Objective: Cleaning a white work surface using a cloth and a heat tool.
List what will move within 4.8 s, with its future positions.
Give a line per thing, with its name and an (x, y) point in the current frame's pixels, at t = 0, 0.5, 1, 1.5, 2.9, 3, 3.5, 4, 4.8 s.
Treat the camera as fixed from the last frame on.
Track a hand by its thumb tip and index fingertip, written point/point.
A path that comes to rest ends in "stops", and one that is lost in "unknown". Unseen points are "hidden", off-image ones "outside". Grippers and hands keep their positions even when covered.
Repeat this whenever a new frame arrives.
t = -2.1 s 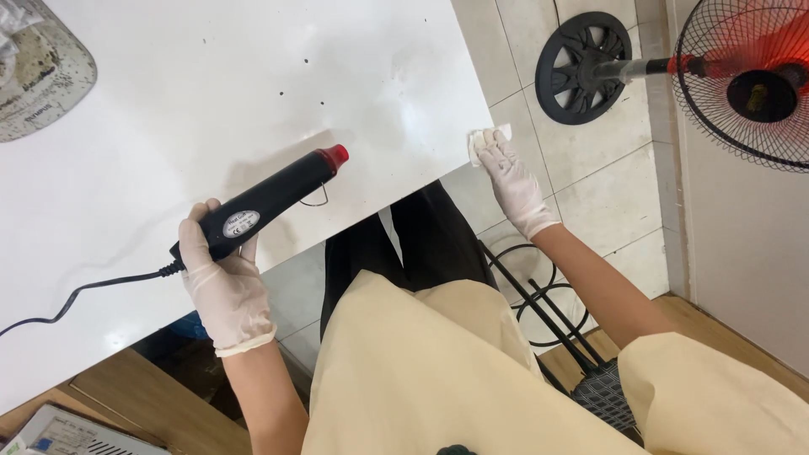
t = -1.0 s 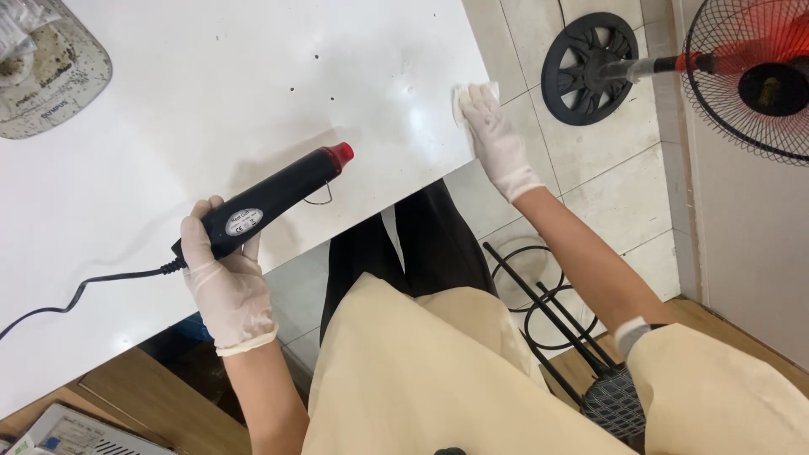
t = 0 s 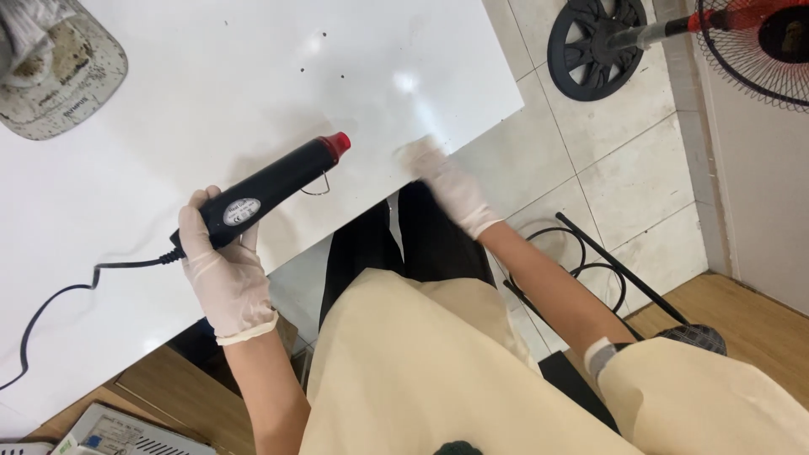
black heat gun with red nozzle: (263, 193) (298, 176) (307, 199) (313, 199) (299, 193) (298, 190) (296, 188) (289, 178) (254, 119)
small white wiping cloth: (417, 155) (482, 127) (461, 123) (461, 119) (435, 141) (423, 121) (431, 92) (446, 69) (487, 110)
left hand: (183, 214)/(204, 199) (234, 195)/(248, 185) (245, 221)/(261, 210) (259, 217)/(270, 209) (236, 215)/(252, 202) (235, 213)/(250, 201) (232, 209)/(248, 197) (221, 204)/(237, 192) (184, 150)/(201, 138)
right hand: (424, 174)/(410, 157) (480, 147)/(473, 124) (468, 138)/(451, 122) (468, 134)/(454, 121) (449, 157)/(424, 136) (437, 142)/(415, 119) (444, 113)/(422, 91) (455, 89)/(437, 68) (487, 131)/(477, 115)

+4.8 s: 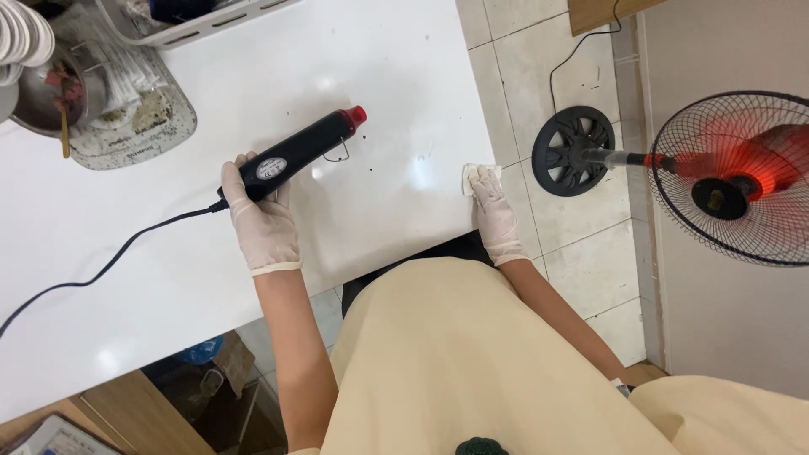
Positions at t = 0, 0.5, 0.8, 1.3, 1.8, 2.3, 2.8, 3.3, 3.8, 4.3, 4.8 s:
black heat gun with red nozzle: (292, 153) (288, 154) (284, 155) (281, 153) (281, 154) (279, 177) (284, 174) (286, 174) (282, 149) (284, 146) (279, 137)
small white wiping cloth: (479, 178) (496, 190) (504, 179) (499, 154) (478, 122) (470, 118) (467, 120) (463, 113) (453, 155) (441, 160) (415, 154)
left hand: (225, 168)/(240, 160) (219, 157)/(236, 154) (214, 159)/(232, 156) (211, 163)/(228, 156) (212, 164)/(229, 157) (209, 187)/(227, 178) (212, 186)/(231, 179) (215, 186)/(231, 178) (220, 163)/(234, 155) (229, 156)/(242, 150) (223, 151)/(238, 143)
right hand: (477, 195)/(471, 180) (511, 193)/(502, 180) (514, 179)/(508, 164) (499, 155)/(500, 137) (475, 124)/(474, 117) (473, 139)/(462, 114) (471, 148)/(460, 129) (465, 129)/(453, 113) (457, 170)/(444, 155) (446, 175)/(431, 160) (424, 170)/(405, 155)

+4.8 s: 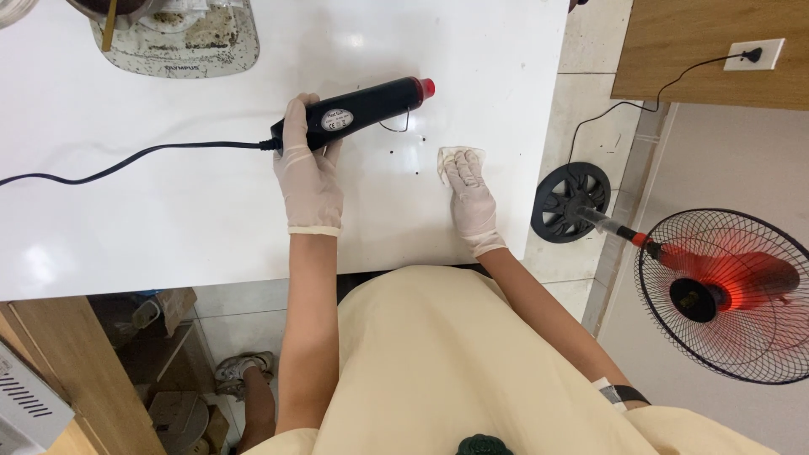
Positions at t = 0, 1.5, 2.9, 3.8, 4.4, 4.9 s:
black heat gun with red nozzle: (354, 110) (363, 102) (358, 107) (337, 107) (334, 110) (340, 69)
small white wiping cloth: (459, 163) (462, 162) (452, 135) (440, 37) (444, 43) (459, 113)
left hand: (294, 106)/(309, 102) (298, 95)/(314, 88) (295, 98)/(307, 92) (266, 100)/(278, 91) (263, 102)/(277, 94) (273, 63)/(288, 59)
right hand: (462, 182)/(449, 162) (461, 180)/(451, 159) (460, 162)/(444, 135) (457, 64)/(435, 33) (450, 69)/(436, 38) (465, 137)/(447, 107)

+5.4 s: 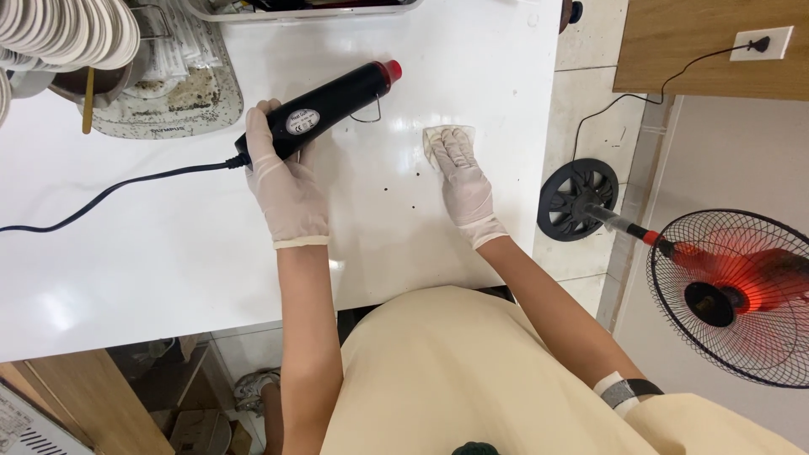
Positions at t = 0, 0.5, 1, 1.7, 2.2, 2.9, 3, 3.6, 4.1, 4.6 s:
black heat gun with red nozzle: (320, 110) (319, 108) (311, 110) (310, 113) (308, 118) (312, 118) (315, 121) (316, 113) (324, 124) (323, 129)
small white wiping cloth: (447, 143) (446, 139) (420, 109) (422, 36) (456, 8) (475, 14) (468, 13) (447, 70) (424, 79) (417, 94)
left hand: (253, 115)/(267, 103) (251, 113)/(266, 101) (243, 114)/(256, 102) (240, 121)/(255, 109) (236, 122)/(251, 113) (240, 124)/(255, 115) (243, 125)/(258, 116) (242, 124)/(256, 113) (251, 131)/(265, 122) (255, 133)/(268, 124)
right hand: (456, 167)/(435, 138) (452, 163)/(434, 136) (422, 132)/(407, 102) (428, 69)/(413, 31) (469, 35)/outside (482, 38)/outside (466, 38)/outside (449, 80)/(444, 62) (431, 83)/(421, 61) (427, 97)/(410, 78)

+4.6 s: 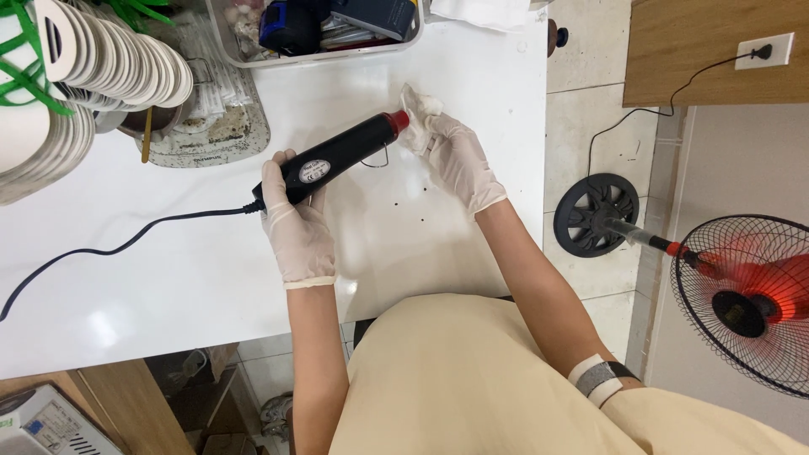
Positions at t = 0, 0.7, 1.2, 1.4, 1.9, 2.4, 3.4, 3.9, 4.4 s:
black heat gun with red nozzle: (331, 158) (325, 169) (313, 178) (315, 176) (313, 179) (316, 189) (324, 201) (327, 204) (329, 205)
small white wiping cloth: (420, 119) (482, 42) (473, 51) (434, 53) (437, 55) (448, 42) (440, 62) (427, 65) (480, 63)
left hand: (269, 165)/(281, 156) (262, 181)/(275, 170) (248, 193)/(262, 181) (248, 188)/(263, 177) (249, 193)/(262, 182) (250, 204)/(264, 192) (261, 215)/(274, 201) (264, 218)/(277, 207) (266, 221)/(278, 208)
right hand: (429, 121)/(413, 105) (476, 53)/(473, 39) (470, 67)/(459, 39) (441, 77)/(428, 48) (442, 79)/(428, 48) (452, 67)/(439, 30) (438, 82)/(430, 53) (424, 90)/(417, 56) (475, 95)/(474, 55)

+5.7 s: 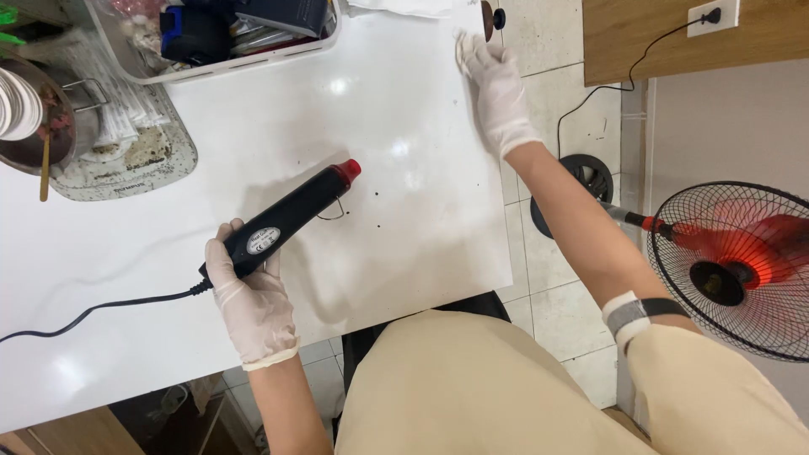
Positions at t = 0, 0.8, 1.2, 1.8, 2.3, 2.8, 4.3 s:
black heat gun with red nozzle: (281, 220) (287, 231) (285, 250) (279, 278) (294, 301) (197, 349) outside
small white wiping cloth: (470, 53) (452, 50) (438, 207) (434, 263) (449, 242) (403, 235) (304, 247)
left hand: (208, 245)/(224, 230) (216, 258)/(233, 241) (213, 280)/(230, 262) (204, 315)/(223, 295) (216, 348)/(234, 317) (113, 432)/(161, 364) outside
right hand: (468, 56)/(480, 55) (444, 60)/(445, 43) (448, 217)/(427, 205) (444, 260)/(422, 254) (460, 251)/(451, 238) (417, 258)/(404, 221) (317, 269)/(312, 245)

